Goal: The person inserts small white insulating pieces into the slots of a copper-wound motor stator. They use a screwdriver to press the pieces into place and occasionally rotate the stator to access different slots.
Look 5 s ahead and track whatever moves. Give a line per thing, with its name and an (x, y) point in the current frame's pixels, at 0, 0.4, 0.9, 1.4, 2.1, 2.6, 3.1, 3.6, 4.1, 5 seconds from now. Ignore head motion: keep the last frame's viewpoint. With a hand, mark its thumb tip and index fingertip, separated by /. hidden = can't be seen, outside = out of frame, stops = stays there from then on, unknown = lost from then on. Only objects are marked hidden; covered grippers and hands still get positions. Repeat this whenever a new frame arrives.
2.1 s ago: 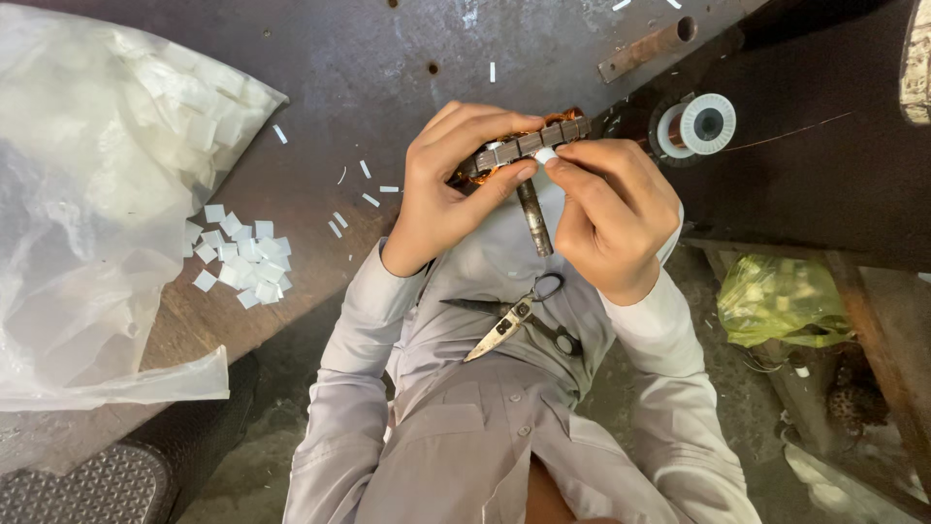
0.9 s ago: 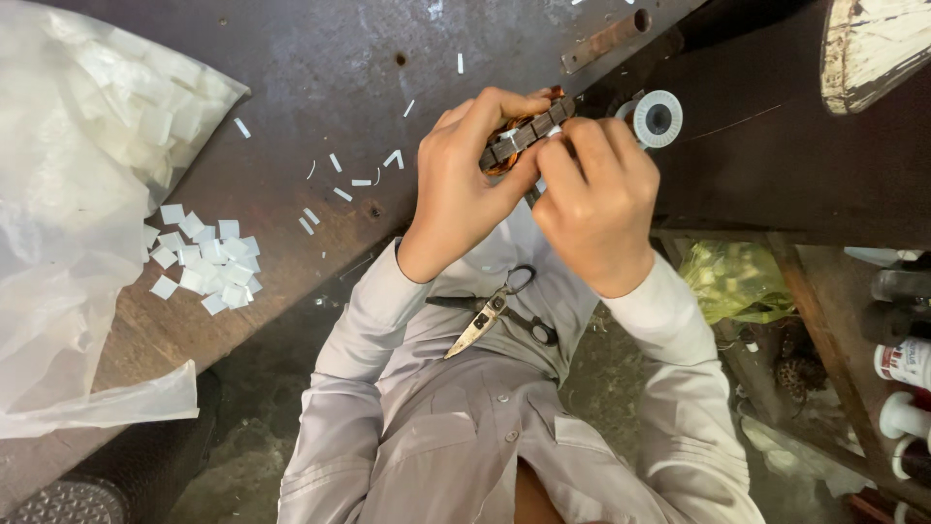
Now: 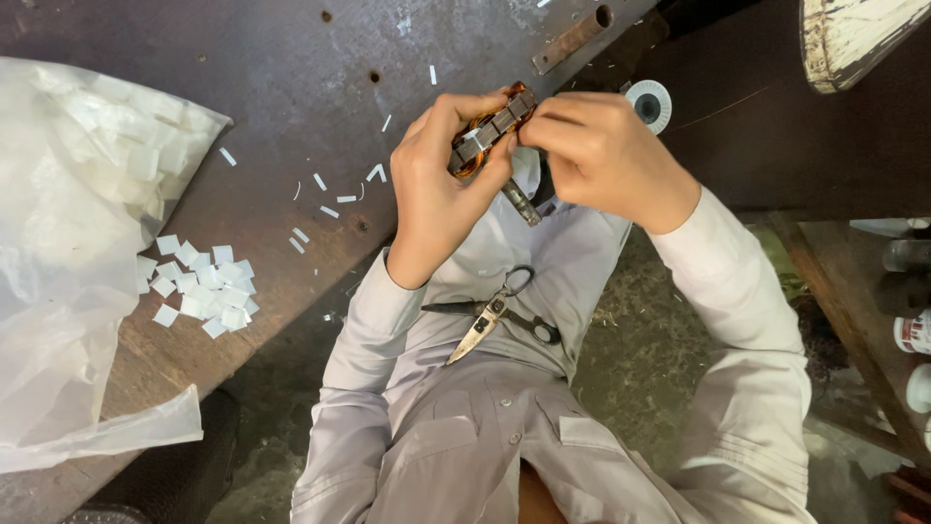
copper-wound motor stator: (490, 132) (486, 133) (487, 130) (483, 125) (477, 115) (472, 114) (480, 123) (479, 143) stops
small white insulating piece: hidden hidden hidden hidden hidden (540, 112) (533, 119) (511, 117) (507, 137) (507, 132)
left hand: (508, 139)/(490, 105) (505, 142)/(490, 101) (503, 140)/(487, 103) (504, 134)/(451, 116) (492, 129)/(450, 107) (493, 125)/(451, 106) (488, 145)/(471, 95) (501, 156)/(483, 119) (497, 152)/(473, 117) (498, 149)/(483, 118)
right hand: (556, 139)/(533, 138) (526, 136)/(539, 120) (525, 126)/(536, 118) (524, 127)/(531, 118) (519, 122)/(537, 120) (536, 131)/(544, 100) (532, 117)/(538, 88) (529, 114)/(529, 108) (525, 137)/(524, 136) (520, 140)/(520, 145)

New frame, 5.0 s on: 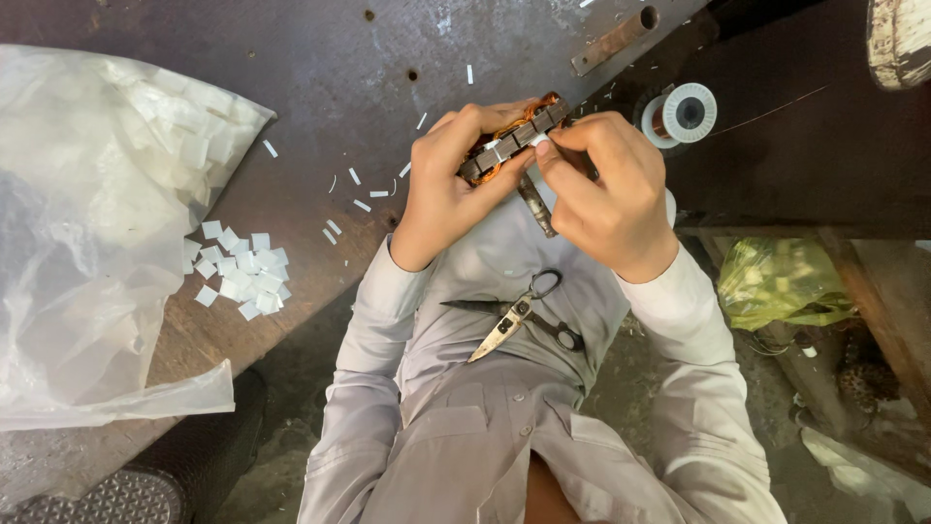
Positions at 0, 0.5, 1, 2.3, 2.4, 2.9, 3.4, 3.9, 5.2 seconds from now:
copper-wound motor stator: (512, 143) (513, 145) (512, 138) (529, 145) (529, 148) (520, 139) (516, 143) (509, 158) (531, 168)
left hand: (527, 156)/(516, 124) (529, 161)/(524, 118) (529, 150)/(522, 112) (541, 158)/(532, 121) (545, 161)/(535, 127) (533, 149)/(520, 115) (530, 151)/(517, 118) (523, 163)/(512, 135) (558, 204)/(525, 163)
right hand: (551, 149)/(550, 154) (586, 153)/(550, 149) (572, 151)/(550, 148) (564, 159)/(558, 151) (559, 163)/(557, 151) (552, 153)/(552, 134) (538, 151)/(543, 143) (557, 157)/(541, 157) (550, 230)/(552, 149)

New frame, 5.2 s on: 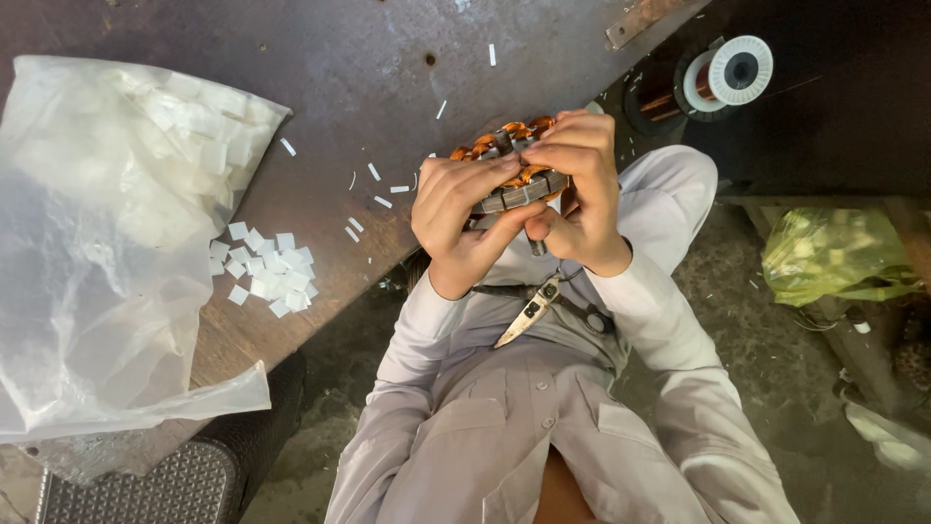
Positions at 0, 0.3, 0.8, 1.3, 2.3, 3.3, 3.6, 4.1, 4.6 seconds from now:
copper-wound motor stator: (512, 172) (515, 174) (509, 169) (514, 165) (494, 166) (490, 154) (494, 152) (483, 170) (509, 172)
left hand: (541, 206)/(505, 168) (531, 213)/(515, 163) (525, 209)/(506, 162) (558, 242)/(525, 190) (510, 209)/(470, 156) (484, 173)/(476, 164) (482, 175)/(484, 167) (495, 170)/(490, 163) (505, 168)/(510, 167)
right hand: (530, 234)/(535, 151) (530, 210)/(529, 147) (522, 211)/(525, 158) (537, 271)/(551, 179) (496, 234)/(551, 138) (507, 168)/(512, 168) (514, 165)/(519, 166) (494, 208)/(471, 202) (321, 244)/(304, 235)

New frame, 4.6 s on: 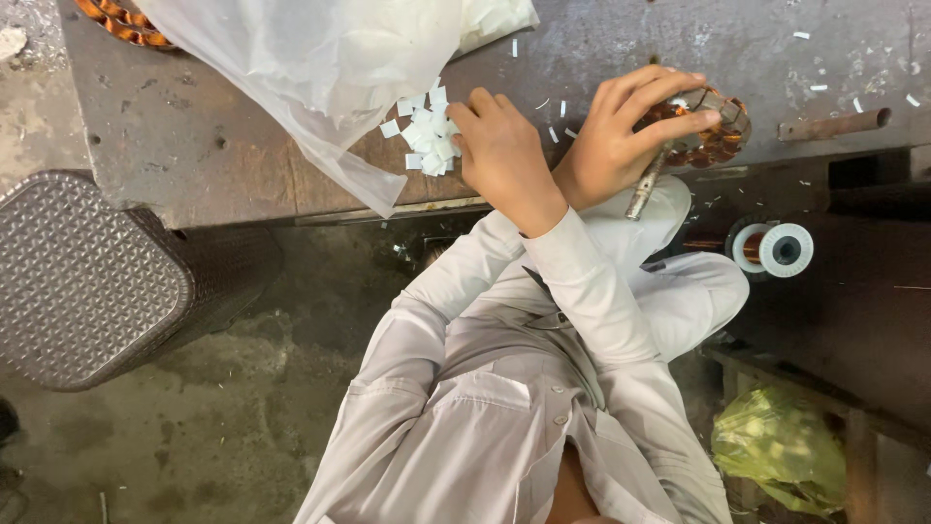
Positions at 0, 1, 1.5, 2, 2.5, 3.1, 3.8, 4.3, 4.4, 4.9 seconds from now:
copper-wound motor stator: (687, 127) (692, 100) (700, 95) (733, 113) (723, 167) (645, 131) (646, 134) (649, 128) (648, 132) (657, 156)
small white insulating piece: hidden hidden (483, 109) (508, 104) (608, 184) (698, 148) (670, 158) (668, 144) (669, 148) (684, 168)
left hand: (667, 130)/(712, 113) (669, 98)/(686, 77) (673, 98)/(687, 73) (700, 117)/(719, 90) (682, 177)/(706, 143) (616, 151)/(643, 140) (646, 160)/(663, 117) (650, 153)/(670, 109) (648, 156)/(667, 113) (664, 180)/(681, 135)
right hand: (458, 139)/(454, 120) (459, 120)/(475, 123) (487, 119)/(487, 102) (516, 105)/(515, 94) (607, 189)/(620, 183) (698, 152)/(714, 152) (682, 160)/(687, 162) (671, 159)/(674, 154) (671, 162)/(670, 154) (682, 182)/(684, 170)

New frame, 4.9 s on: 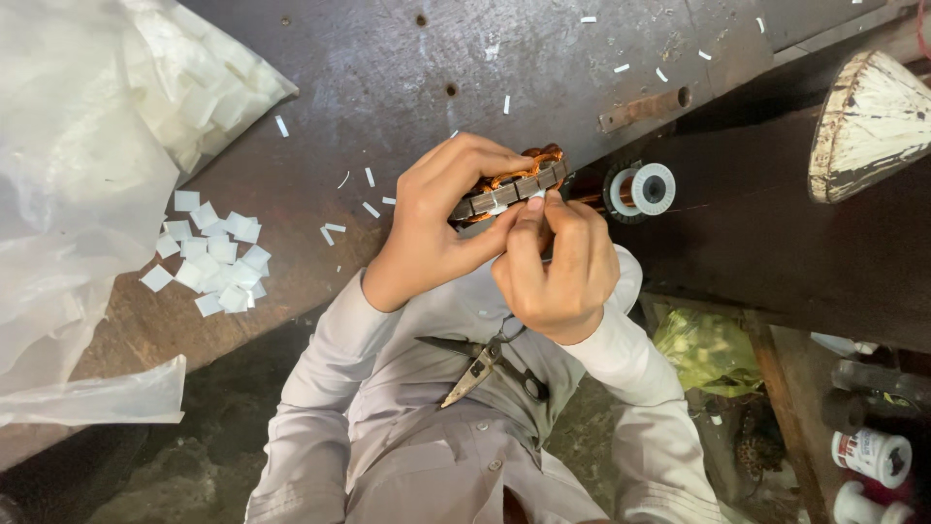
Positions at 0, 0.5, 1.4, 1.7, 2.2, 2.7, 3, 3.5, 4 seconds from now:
copper-wound motor stator: (506, 189) (507, 184) (498, 208) (497, 217) (487, 208) (484, 193) (493, 192) (475, 180) (472, 179)
small white insulating piece: (537, 195) (533, 186) (513, 224) (519, 247) hidden hidden hidden hidden hidden
left hand: (523, 209)/(521, 163) (517, 209)/(517, 158) (526, 244)/(504, 183) (527, 262)/(502, 207) (523, 268)/(497, 226) (500, 193)/(474, 155) (502, 186)/(482, 154) (470, 174)/(459, 147) (455, 187)/(457, 183)
right hand: (541, 207)/(537, 199) (545, 210)/(537, 191) (540, 226)/(520, 215) (512, 275)/(519, 179) (508, 298)/(524, 209) (290, 270)/(274, 255) (265, 242)/(262, 232) (254, 265)/(257, 260) (431, 332)/(433, 327)

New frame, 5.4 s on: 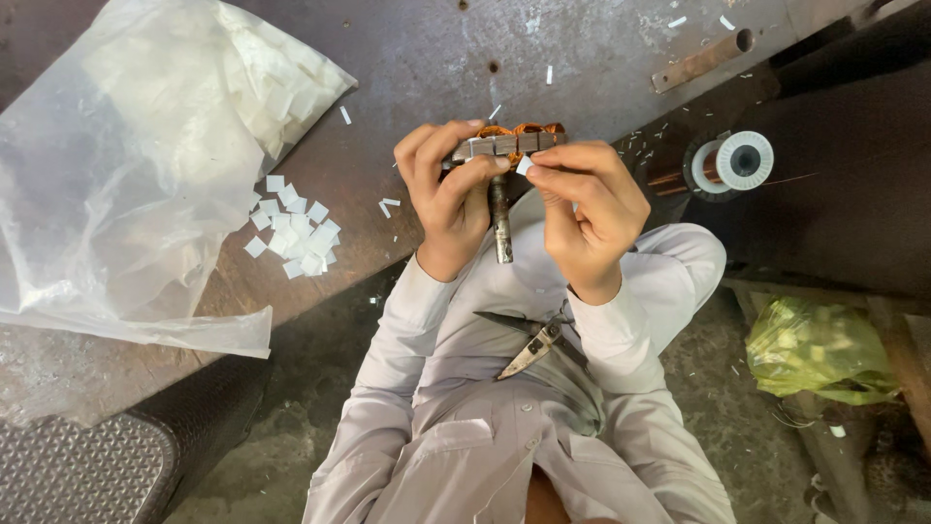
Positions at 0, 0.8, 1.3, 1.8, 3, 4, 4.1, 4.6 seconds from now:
copper-wound motor stator: (503, 147) (487, 140) (485, 161) (489, 161) (474, 157) (458, 168) (461, 168) (468, 172)
small white insulating piece: (524, 164) (516, 145) (520, 155) (530, 166) (483, 169) (489, 176) (487, 173) (478, 182)
left hand: (491, 160)/(496, 160) (497, 164)/(491, 148) (506, 172)/(497, 124) (505, 180)/(496, 137) (462, 174)/(460, 171) (487, 195)/(431, 152) (479, 197)/(446, 138) (491, 199)/(457, 148)
right hand: (531, 169)/(539, 171) (532, 162)/(519, 157) (543, 169)/(526, 158) (540, 161)/(544, 166) (506, 176)/(496, 176) (498, 183)/(491, 186) (507, 182)/(491, 180) (480, 194)/(502, 137)

